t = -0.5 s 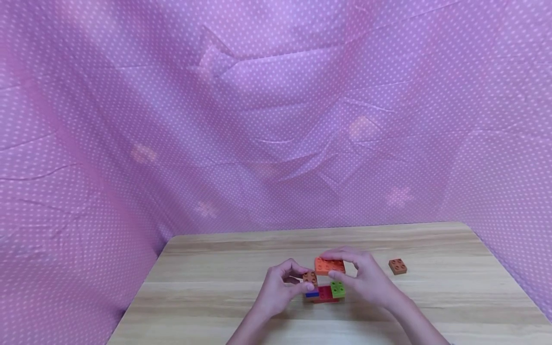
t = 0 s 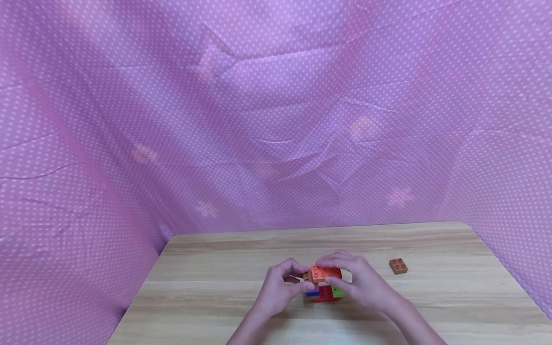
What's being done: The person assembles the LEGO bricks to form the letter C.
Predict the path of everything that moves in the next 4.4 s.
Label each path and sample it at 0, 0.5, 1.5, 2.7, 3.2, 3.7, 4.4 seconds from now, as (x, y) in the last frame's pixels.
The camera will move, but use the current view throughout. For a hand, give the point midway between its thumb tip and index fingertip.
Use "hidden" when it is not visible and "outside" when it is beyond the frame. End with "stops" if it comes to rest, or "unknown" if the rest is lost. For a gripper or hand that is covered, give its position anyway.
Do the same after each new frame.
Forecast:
brown 2x2 LEGO brick: (398, 265) (398, 265) (398, 265) (398, 265) (398, 265) (385, 259) (352, 276)
right hand: (315, 273) (314, 277) (314, 278) (385, 247) (392, 263) (378, 258) (345, 280)

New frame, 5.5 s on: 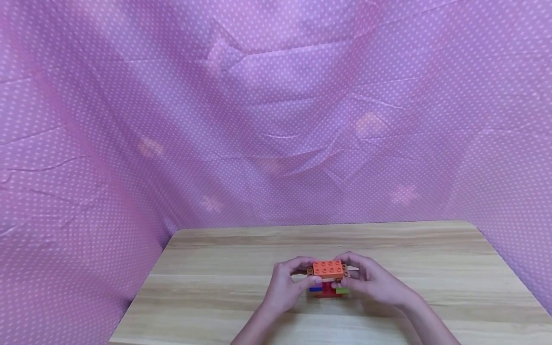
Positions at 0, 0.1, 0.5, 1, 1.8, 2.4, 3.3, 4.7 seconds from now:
orange 2x4 LEGO brick: (328, 268) (328, 268) (327, 268) (327, 268) (327, 267) (328, 268) (328, 267) (332, 258)

